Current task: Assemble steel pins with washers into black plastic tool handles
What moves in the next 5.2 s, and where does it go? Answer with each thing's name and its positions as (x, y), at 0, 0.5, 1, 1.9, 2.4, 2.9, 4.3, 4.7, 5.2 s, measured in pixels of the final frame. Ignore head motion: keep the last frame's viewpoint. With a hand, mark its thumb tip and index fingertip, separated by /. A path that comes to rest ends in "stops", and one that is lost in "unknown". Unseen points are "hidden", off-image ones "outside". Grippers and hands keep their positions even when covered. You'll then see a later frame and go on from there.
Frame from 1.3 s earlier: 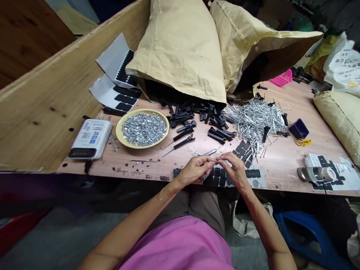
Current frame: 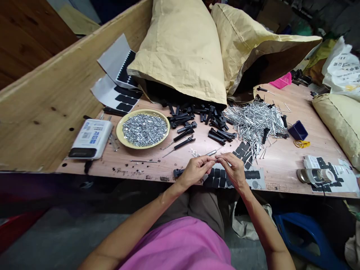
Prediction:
left hand: (217, 162)/(217, 164) (218, 161)/(217, 165) (218, 160)/(222, 158) (219, 157)/(221, 158) (221, 161)/(222, 164) (221, 161)/(221, 164) (219, 162)/(222, 165) (221, 160)/(218, 162) (217, 158)/(215, 160)
right hand: (217, 159)/(213, 160) (217, 156)/(214, 160) (221, 153)/(215, 154) (220, 154)/(215, 152) (220, 160)/(219, 158) (221, 158)/(218, 158) (219, 159)/(219, 160) (219, 156)/(220, 159) (222, 151)/(216, 150)

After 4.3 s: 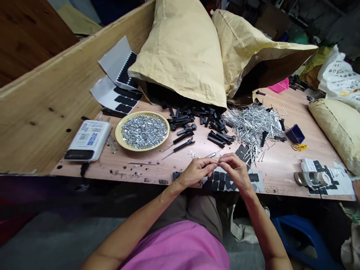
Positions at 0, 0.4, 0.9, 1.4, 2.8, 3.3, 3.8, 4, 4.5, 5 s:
black plastic handle with steel pin: (202, 180) hidden hidden hidden (162, 169) stops
black plastic handle with steel pin: (183, 145) (183, 145) (183, 145) (183, 145) (187, 132) (187, 159) (188, 176) (188, 178) (176, 173) (176, 174)
left hand: (219, 165)/(221, 168) (220, 163)/(218, 165) (217, 161)/(215, 163) (214, 162)/(214, 165) (188, 139)/(190, 135) (194, 150)/(190, 140) (208, 154)/(209, 154) (209, 155)/(210, 154) stops
right hand: (219, 163)/(218, 163) (219, 159)/(219, 162) (222, 154)/(216, 153) (216, 157)/(216, 163) (201, 157)/(200, 158) (208, 150)/(205, 149) (209, 148)/(214, 147) (210, 149)/(216, 149) (212, 151)/(217, 151) (209, 157)/(207, 155)

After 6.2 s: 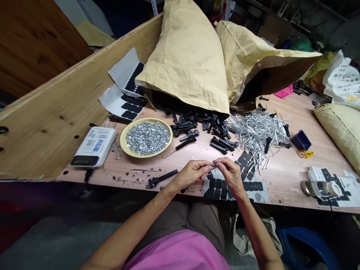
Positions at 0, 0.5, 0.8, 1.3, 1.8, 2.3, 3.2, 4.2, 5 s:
left hand: (214, 167)/(217, 166) (213, 167)/(216, 166) (211, 166)/(215, 165) (211, 167)/(214, 167) (212, 166)/(215, 169) (212, 168)/(216, 169) (213, 177)/(214, 181) (208, 169)/(213, 172) (190, 159)/(190, 160)
right hand: (216, 163)/(213, 164) (215, 163)/(214, 165) (216, 162)/(212, 163) (214, 164)/(210, 163) (215, 164)/(208, 162) (215, 166)/(212, 166) (214, 177)/(212, 177) (213, 160)/(215, 172) (198, 162)/(198, 164)

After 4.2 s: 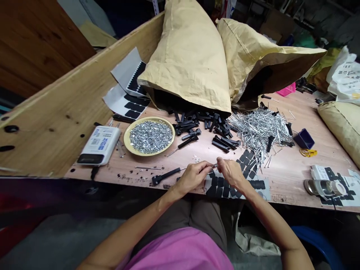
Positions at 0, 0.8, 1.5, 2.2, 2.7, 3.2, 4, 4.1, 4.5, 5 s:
black plastic handle with steel pin: (188, 141) (188, 141) (188, 141) (184, 140) (190, 148) (189, 164) (194, 186) (194, 186) (192, 186) (188, 189)
left hand: (210, 167)/(215, 170) (192, 158)/(192, 159) (179, 143)/(184, 141) (178, 147)/(179, 146) (185, 144)/(187, 150) (194, 151)/(192, 146) (213, 161)/(215, 158) (213, 161)/(216, 158) (212, 161)/(215, 157) (211, 167)/(216, 161)
right hand: (214, 158)/(217, 170) (200, 161)/(200, 163) (201, 155)/(196, 152) (188, 145)/(188, 146) (200, 151)/(197, 143) (210, 155)/(209, 148) (213, 153)/(219, 150) (213, 153)/(220, 150) (215, 157)/(217, 153) (217, 161)/(214, 156)

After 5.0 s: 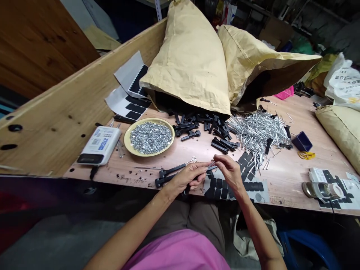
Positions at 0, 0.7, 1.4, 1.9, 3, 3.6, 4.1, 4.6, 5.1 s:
black plastic handle with steel pin: (187, 188) (186, 190) (182, 185) (180, 182) (228, 204) (239, 204) (217, 207) stops
left hand: (210, 168)/(215, 162) (212, 171)/(217, 169) (216, 169)/(215, 172) (214, 164)/(213, 167) (225, 198)/(226, 196) (205, 184)/(209, 179) (204, 181)/(206, 176) (204, 181)/(207, 175) (199, 178)/(197, 173)
right hand: (216, 163)/(213, 158) (215, 165)/(213, 168) (215, 161)/(214, 165) (217, 159)/(219, 159) (231, 206)/(224, 208) (238, 210)/(238, 212) (226, 212)/(224, 213) (220, 211)/(215, 214) (226, 209)/(222, 211)

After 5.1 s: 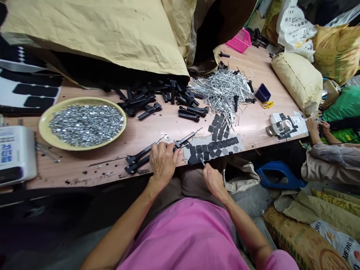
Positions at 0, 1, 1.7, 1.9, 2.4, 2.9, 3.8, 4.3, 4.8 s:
black plastic handle with steel pin: (185, 140) (193, 133) (216, 176) (220, 174) (211, 170) (208, 175) (216, 157) (202, 163) (203, 161)
left hand: (178, 148)/(175, 144) (194, 134)/(194, 134) (222, 164)/(221, 167) (223, 162)/(221, 164) (208, 162)/(205, 167) (210, 172)/(211, 172) (180, 151)/(186, 148) (170, 141)/(174, 139) (183, 146)/(181, 146)
right hand: (213, 165)/(211, 167) (218, 159)/(214, 163) (243, 164)/(239, 164) (231, 163)/(223, 164) (211, 174)/(210, 167) (209, 178)/(204, 174) (215, 162)/(213, 165) (207, 165)/(203, 169) (205, 166)/(201, 172)

